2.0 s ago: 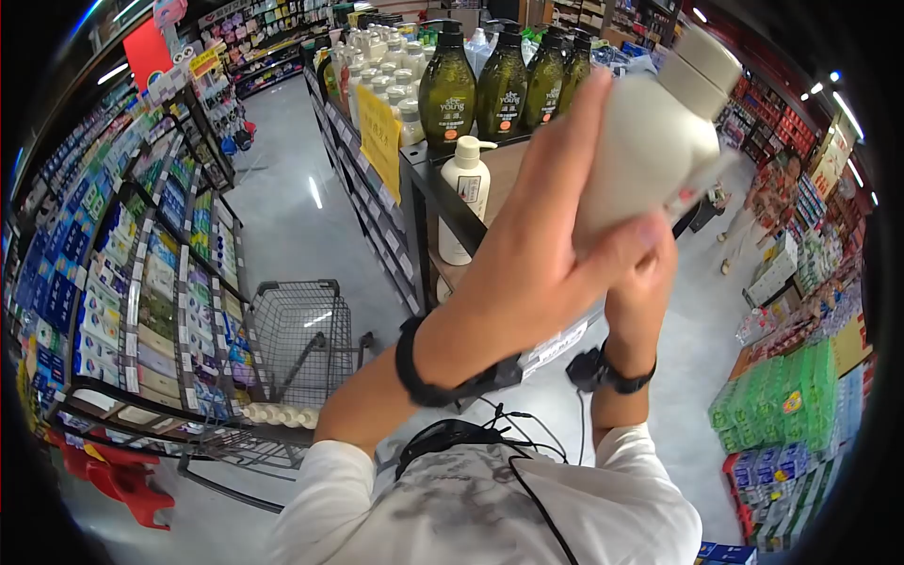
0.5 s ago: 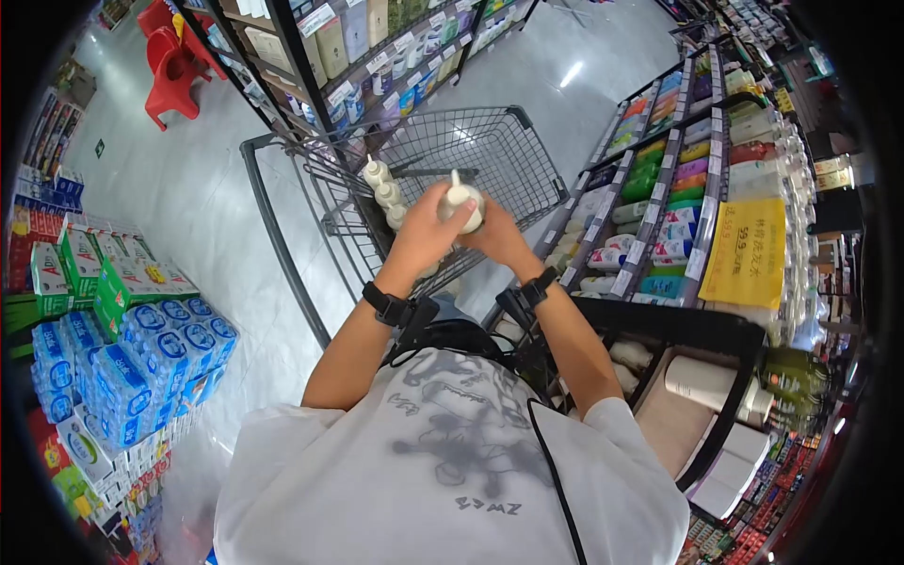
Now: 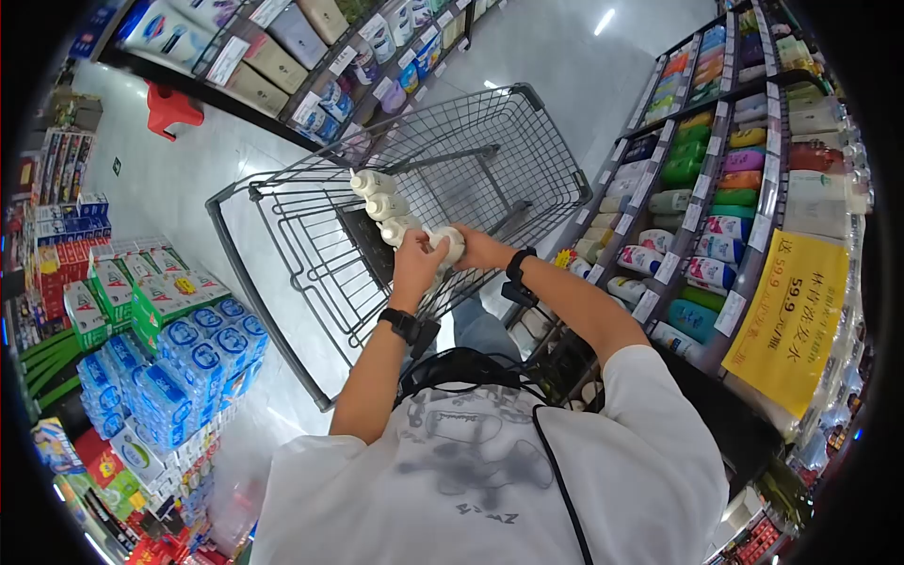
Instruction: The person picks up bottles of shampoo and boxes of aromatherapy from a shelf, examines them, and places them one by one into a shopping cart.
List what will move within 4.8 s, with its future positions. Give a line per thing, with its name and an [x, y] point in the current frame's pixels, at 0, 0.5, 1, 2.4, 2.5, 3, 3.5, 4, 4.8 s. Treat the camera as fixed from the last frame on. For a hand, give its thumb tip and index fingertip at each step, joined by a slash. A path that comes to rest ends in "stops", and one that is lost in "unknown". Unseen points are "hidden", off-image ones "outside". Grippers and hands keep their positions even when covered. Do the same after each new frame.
cream pump shampoo bottle: [446, 246] [445, 257] [447, 263] [449, 254] [449, 255] [403, 346] stops
metal shopping cart: [417, 212] [417, 212] [417, 212] [417, 212] [417, 212] [417, 212] [417, 212] [427, 223] [396, 305]
left hand: [444, 240]/[427, 239] [464, 253]/[447, 248] [461, 260]/[455, 259] [442, 259]/[448, 265] [441, 260]/[447, 267] [323, 268]/[324, 256] [320, 341]/[303, 314] [388, 357]/[385, 337] [386, 406]/[384, 390]
right hand: [454, 270]/[445, 231] [451, 267]/[447, 236] [455, 273]/[459, 241] [444, 270]/[451, 274] [442, 271]/[449, 272] [464, 249]/[466, 251] [472, 310]/[469, 301] [489, 521]/[491, 505] [514, 552]/[511, 544]

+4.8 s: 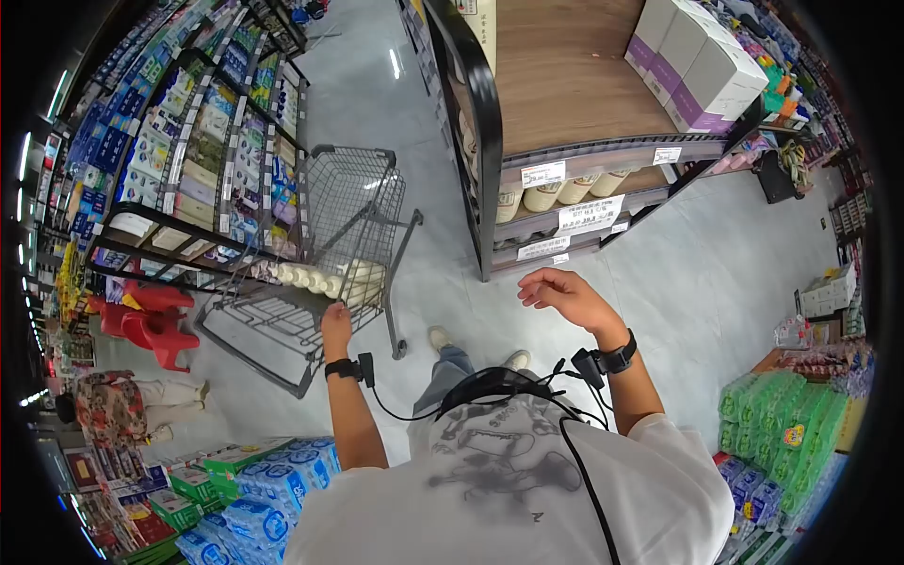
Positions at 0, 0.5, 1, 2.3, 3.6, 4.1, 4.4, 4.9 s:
white and purple aromatherapy box: [718, 88] [718, 88] [718, 88] [707, 67] [244, 228] [226, 230] [233, 227] [240, 255]
metal shopping cart: [325, 261] [322, 274] [313, 301] stops
left hand: [344, 308]/[339, 302] [358, 287]/[354, 282] [499, 276]/[506, 274] [735, 109]/[714, 75] [254, 306]/[226, 280] [209, 246]/[225, 225] [219, 243]/[237, 227] [239, 274]/[250, 269]
right hand: [536, 289]/[522, 285] [563, 220]/[551, 203] [632, 189]/[622, 176] [727, 112]/[742, 95] [272, 232]/[276, 191] [220, 210]/[219, 203] [229, 211]/[228, 211] [231, 242]/[241, 245]

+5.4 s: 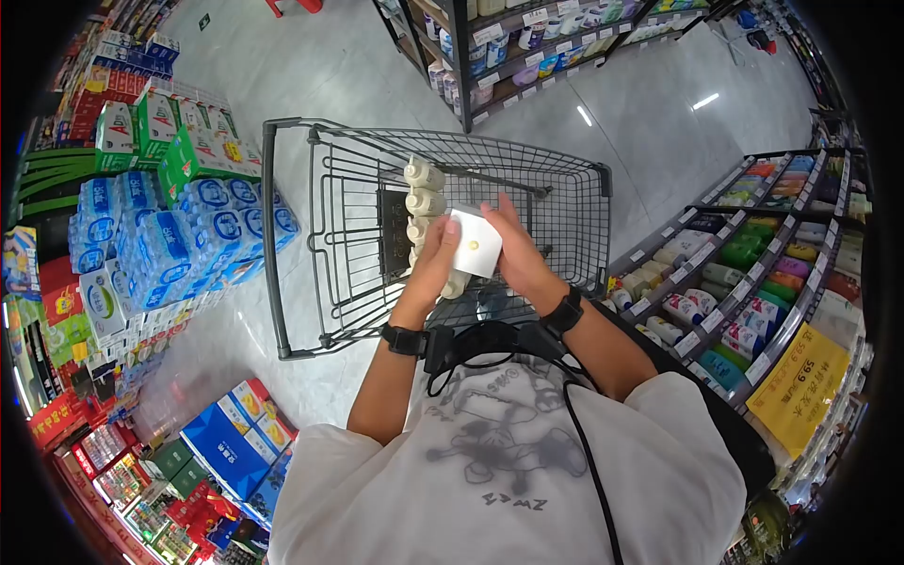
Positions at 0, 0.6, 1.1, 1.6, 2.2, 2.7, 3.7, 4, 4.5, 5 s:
white and purple aromatherapy box: [475, 243] [467, 253] [457, 255] [452, 255] stops
left hand: [442, 222]/[458, 218] [455, 244]/[459, 245] [450, 255]/[451, 249] [441, 254]/[439, 242] [545, 244]/[556, 243] [620, 466]/[612, 465] outside outside outside outside
right hand: [490, 201]/[495, 200] [464, 236]/[464, 240] [451, 242]/[466, 243] [462, 242]/[463, 234] [556, 256]/[546, 245] [591, 519]/[600, 506] outside outside outside outside

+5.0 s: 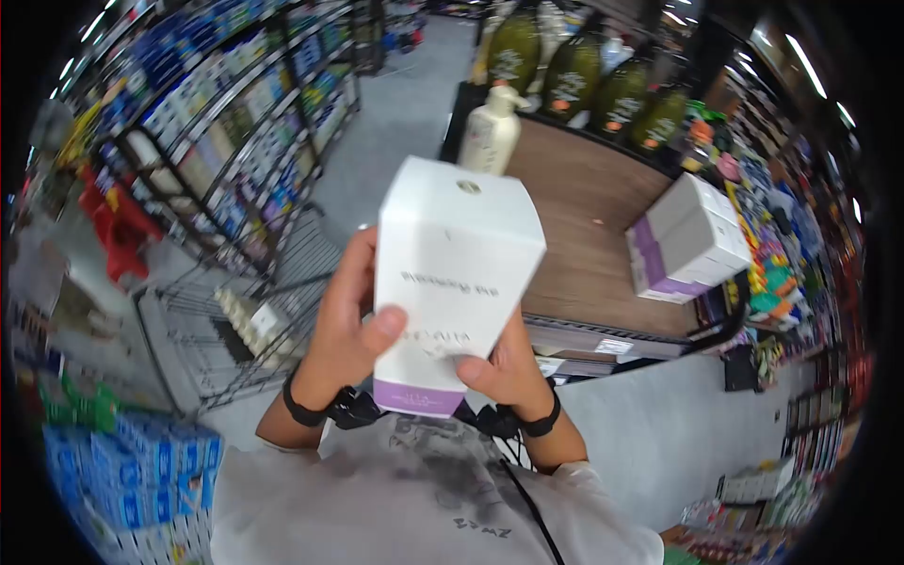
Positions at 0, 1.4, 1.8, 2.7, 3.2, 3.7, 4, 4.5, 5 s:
white and purple aromatherapy box: [449, 282] [202, 220] [169, 220] [219, 213] [240, 241] [255, 270] [259, 287] [265, 293] [258, 296]
left hand: [403, 307]/[399, 234] [186, 203]/[210, 206] [145, 211]/[170, 203] [213, 212]/[205, 217] [235, 238]/[218, 242] [259, 272]/[238, 287] [262, 288]/[239, 304] [253, 292]/[245, 302] [256, 294]/[254, 298]
right hand: [452, 359]/[489, 243] [218, 260]/[237, 225] [196, 253]/[215, 215] [240, 231]/[239, 227] [268, 246]/[253, 249] [267, 265]/[263, 267] [261, 283]/[257, 290] [301, 247]/[295, 248] [349, 235]/[344, 240]

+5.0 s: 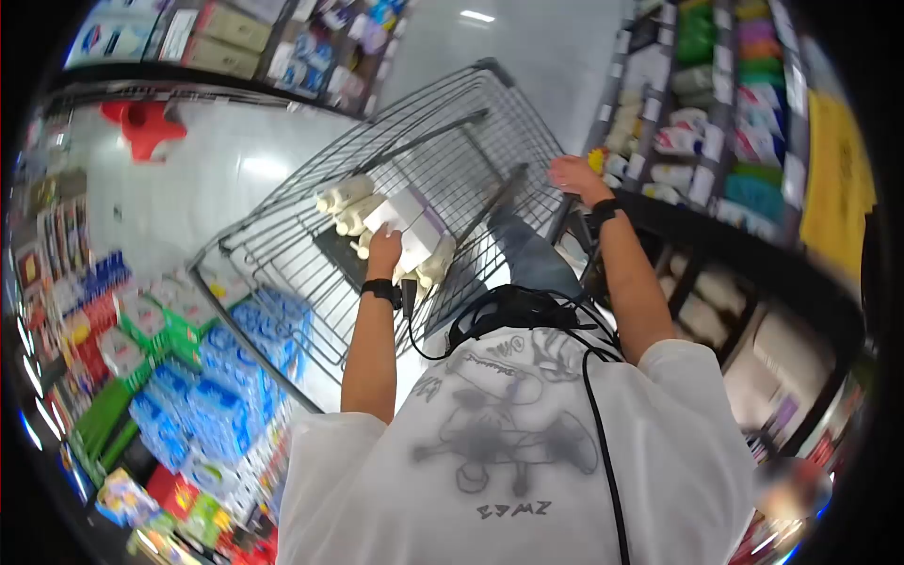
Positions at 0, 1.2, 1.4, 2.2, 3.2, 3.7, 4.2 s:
white and purple aromatherapy box: [798, 437] [798, 437] [798, 437] [798, 440] outside outside [465, 463]
left hand: [395, 228]/[386, 222] [641, 472]/[643, 470] [667, 506]/[667, 502] [783, 445]/[807, 418] outside outside [444, 529]/[412, 472]
right hand: [560, 159]/[547, 157] [677, 529]/[679, 530] [738, 502]/[741, 499] [779, 445]/[787, 442] outside/[705, 546] outside/[588, 540] [508, 507]/[517, 434]

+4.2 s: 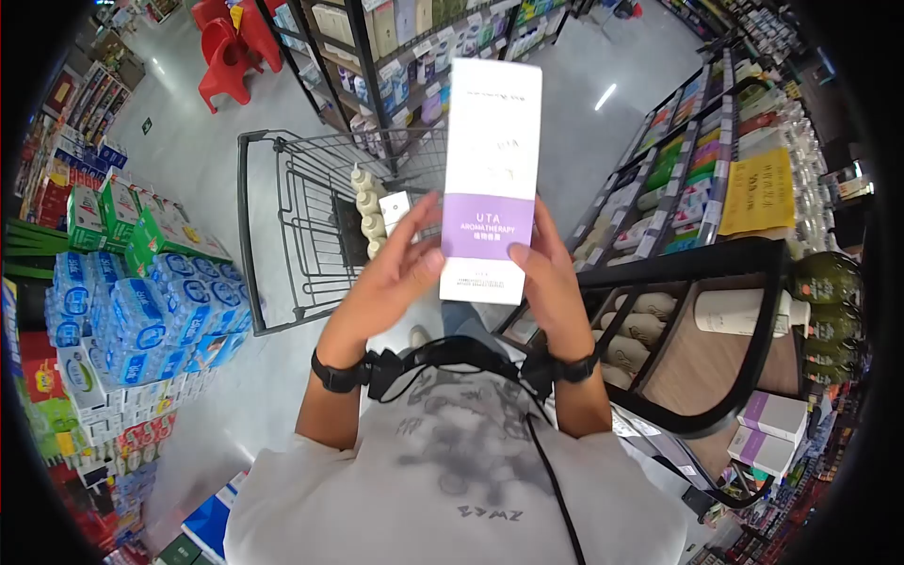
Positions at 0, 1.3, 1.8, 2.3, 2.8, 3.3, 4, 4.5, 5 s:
white and purple aromatherapy box: [489, 181] [420, 150] [401, 168] [400, 182] stops
left hand: [444, 254]/[434, 198] [430, 150]/[398, 150] [390, 173]/[380, 177] [402, 200]/[393, 192] [411, 207]/[389, 193] [455, 204]/[457, 204] [605, 459]/[608, 463] [727, 491]/[732, 476] [747, 473]/[764, 443]
right hand: [512, 246]/[522, 188] [437, 138]/[438, 150] [406, 172]/[411, 160] [411, 200]/[404, 193] [522, 179]/[516, 181] [574, 264]/[570, 255] [647, 472]/[641, 465] [730, 494]/[735, 487] [745, 472]/[755, 468]

